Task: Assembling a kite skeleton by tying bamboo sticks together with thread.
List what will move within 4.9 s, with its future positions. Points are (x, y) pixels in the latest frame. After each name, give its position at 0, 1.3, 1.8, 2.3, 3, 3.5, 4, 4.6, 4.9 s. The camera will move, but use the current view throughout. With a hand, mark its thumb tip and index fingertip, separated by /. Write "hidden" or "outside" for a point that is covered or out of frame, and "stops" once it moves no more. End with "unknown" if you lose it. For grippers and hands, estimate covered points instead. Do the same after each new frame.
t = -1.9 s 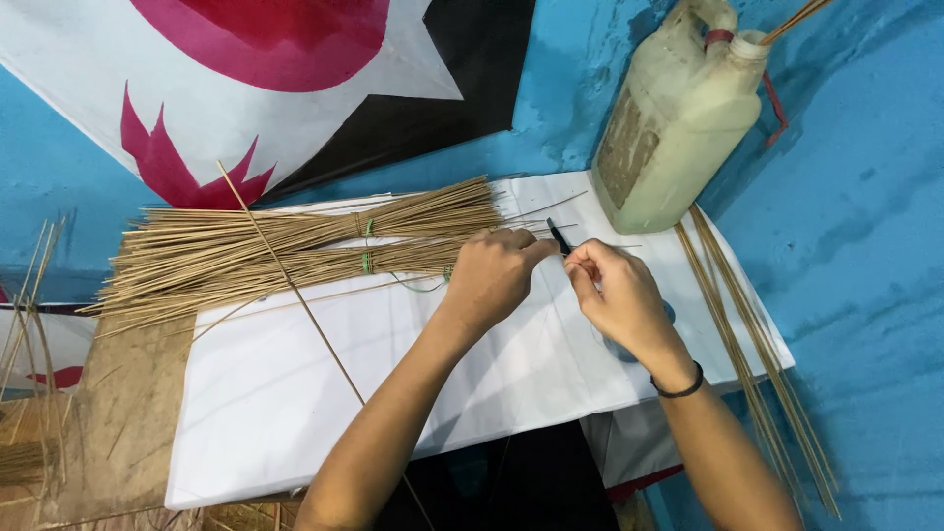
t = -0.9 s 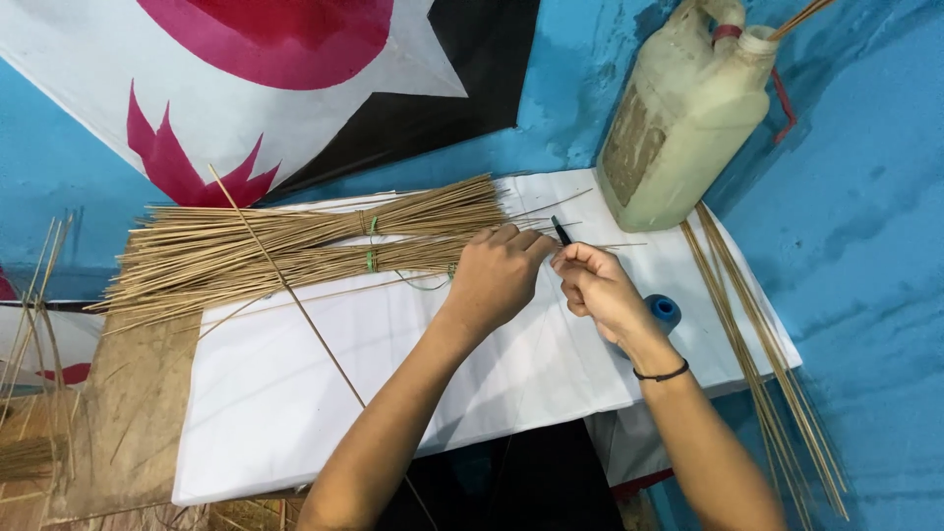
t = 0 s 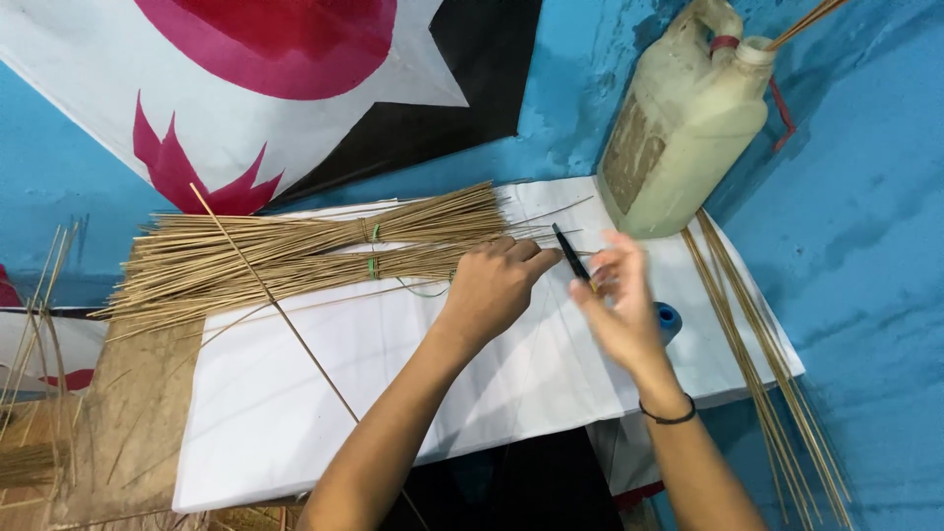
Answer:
right hand: (572, 285)/(601, 243) (572, 265)/(562, 262) (550, 282)/(545, 281) (602, 286)/(619, 246) (563, 278)/(559, 270) (562, 284)/(551, 282) (566, 291)/(555, 290) (576, 290)/(565, 288) (560, 271)/(558, 258)

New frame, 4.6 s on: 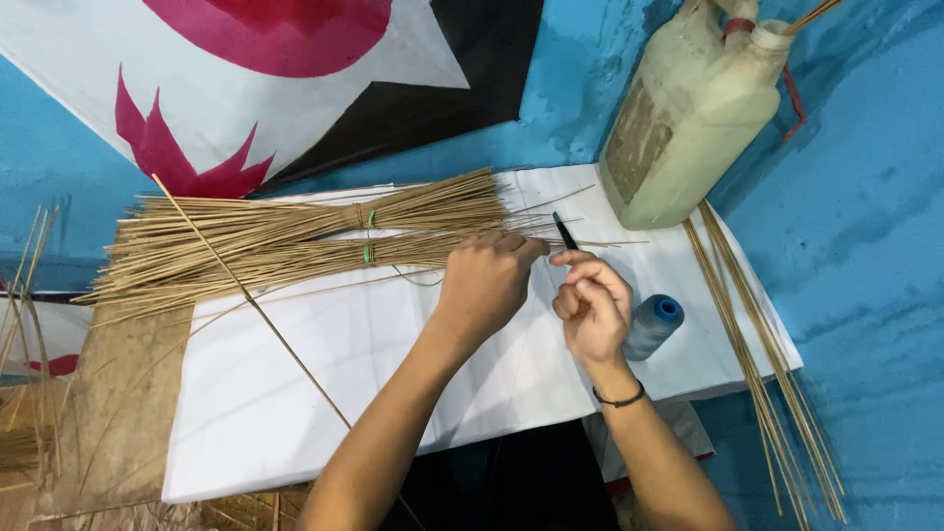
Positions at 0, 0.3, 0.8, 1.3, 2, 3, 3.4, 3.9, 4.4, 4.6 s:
cross-shaped bamboo kite frame: (249, 299) (255, 298) (254, 298) (251, 297) (269, 289) (282, 274) (296, 219) (366, 108) (363, 137) (364, 180)
left hand: (521, 258)/(537, 255) (522, 259)/(536, 256) (525, 263)/(531, 264) (522, 256)/(537, 254) (526, 254)/(546, 245) (539, 235)/(552, 234) (557, 210)/(578, 207) outside (356, 274)/(376, 272) (349, 251)/(390, 241)
right hand: (577, 282)/(565, 280) (560, 262)/(558, 249) (550, 263)/(555, 244) (549, 290)/(570, 286) (565, 442)/(561, 442) (500, 515)/(479, 501) (380, 487)/(396, 506) (416, 414)/(407, 428) (412, 419)/(405, 437) (415, 433)/(411, 446)

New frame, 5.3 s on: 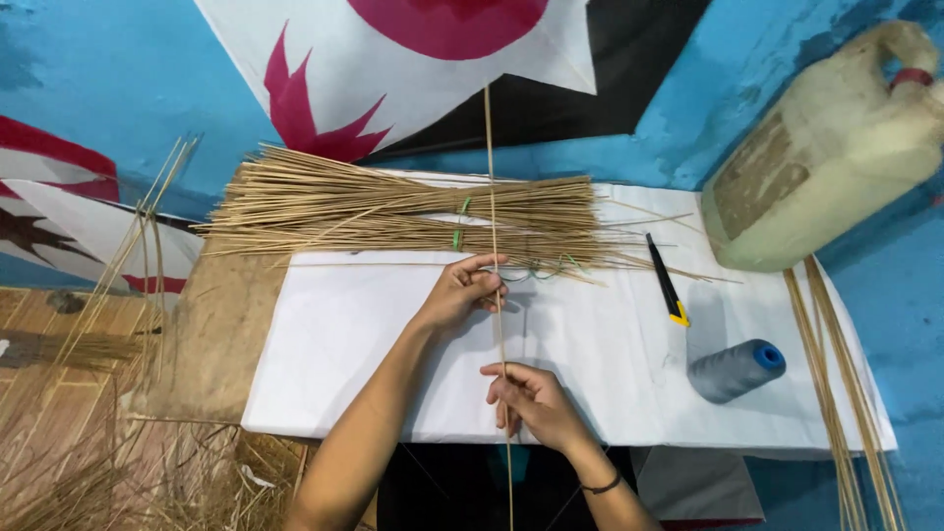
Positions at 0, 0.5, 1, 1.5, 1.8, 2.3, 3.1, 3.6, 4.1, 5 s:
cross-shaped bamboo kite frame: (493, 199) (507, 194) (518, 225) (503, 247) (508, 247) (510, 246) (488, 252) (493, 251) (495, 232) (504, 245)
left hand: (499, 280)/(507, 258) (505, 291)/(516, 265) (516, 303)/(524, 285) (518, 308)/(526, 302) (518, 310)/(527, 304) (502, 271)/(503, 272) (486, 251)/(481, 241) (493, 255)/(486, 239) (485, 237)/(482, 225) (508, 259)/(496, 237)
right hand: (497, 382)/(481, 374) (516, 341)/(501, 337) (515, 244)/(506, 242) (503, 260)/(492, 257) (509, 257)/(498, 254) (510, 261)/(500, 255) (486, 280)/(481, 278) (491, 274)/(486, 273) (491, 280)/(484, 273) (530, 249)/(524, 237)

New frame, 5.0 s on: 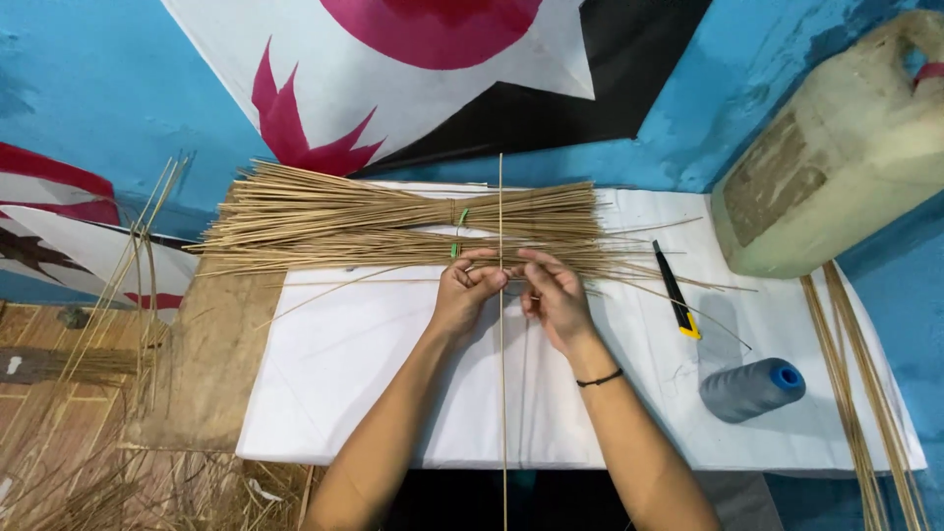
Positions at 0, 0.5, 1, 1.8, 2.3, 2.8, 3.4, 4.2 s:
cross-shaped bamboo kite frame: (501, 261) (508, 265) (499, 264) (462, 246) (477, 238) (496, 222) (511, 229) (486, 227)
left hand: (505, 276)/(494, 252) (516, 284)/(504, 258) (506, 277)/(497, 255) (465, 247)/(456, 230) (458, 246)/(456, 230) (461, 248)/(465, 245) (439, 267)/(450, 274) (459, 267)/(454, 216)
right hand: (528, 265)/(523, 252) (522, 266)/(515, 259) (525, 265)/(514, 258) (480, 309)/(468, 300) (481, 308)/(471, 283) (502, 289)/(491, 260) (506, 284)/(498, 257) (493, 296)/(482, 270)

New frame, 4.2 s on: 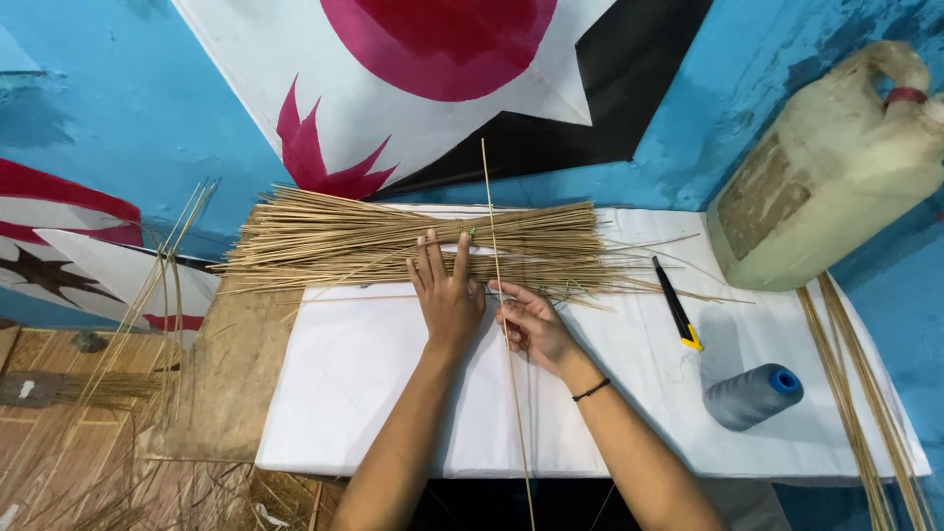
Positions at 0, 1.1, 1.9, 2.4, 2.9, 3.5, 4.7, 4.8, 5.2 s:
cross-shaped bamboo kite frame: (494, 243) (485, 261) (506, 254) (512, 264) (506, 262) (516, 251) (468, 207) (447, 201) (326, 242)
left hand: (469, 282)/(464, 233) (469, 274)/(439, 229) (506, 279)/(496, 239) (502, 284)/(502, 244) (497, 287)/(494, 247) (431, 287)/(412, 264) (472, 190)/(468, 202) (452, 182)/(444, 192) (332, 196)/(327, 219)
right hand: (502, 308)/(491, 284) (493, 319)/(488, 304) (508, 302)/(502, 292) (516, 308)/(510, 298) (510, 314)/(505, 307) (513, 305)/(506, 296) (491, 356)/(474, 342) (511, 381)/(495, 365) outside

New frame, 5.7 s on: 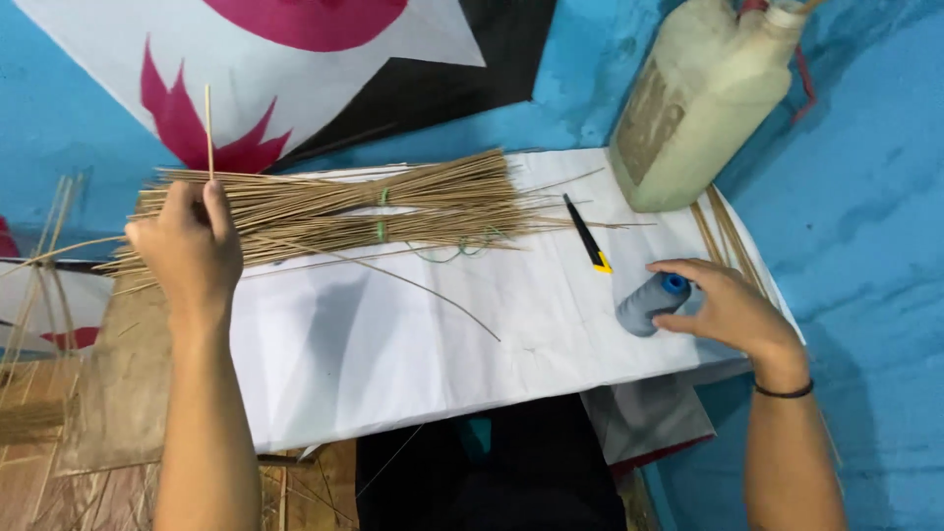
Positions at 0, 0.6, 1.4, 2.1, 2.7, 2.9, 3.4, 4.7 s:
cross-shaped bamboo kite frame: (211, 233) (213, 214) (391, 312) (397, 328) (375, 329) (368, 334) (359, 338) (352, 339)
left hand: (207, 182)/(208, 211) (226, 174)/(218, 193) (429, 297)/(412, 305) (440, 316)/(416, 325) (497, 324)/(491, 317) (499, 325)/(486, 323) (484, 314)/(476, 321) (480, 321)/(473, 328)
right hand: (657, 324)/(647, 264) (514, 355)/(512, 364) (534, 263)/(532, 264) (529, 301)/(513, 297) (525, 296)/(516, 297) (520, 288)/(511, 290) (506, 331)/(486, 225) (495, 310)/(498, 316)

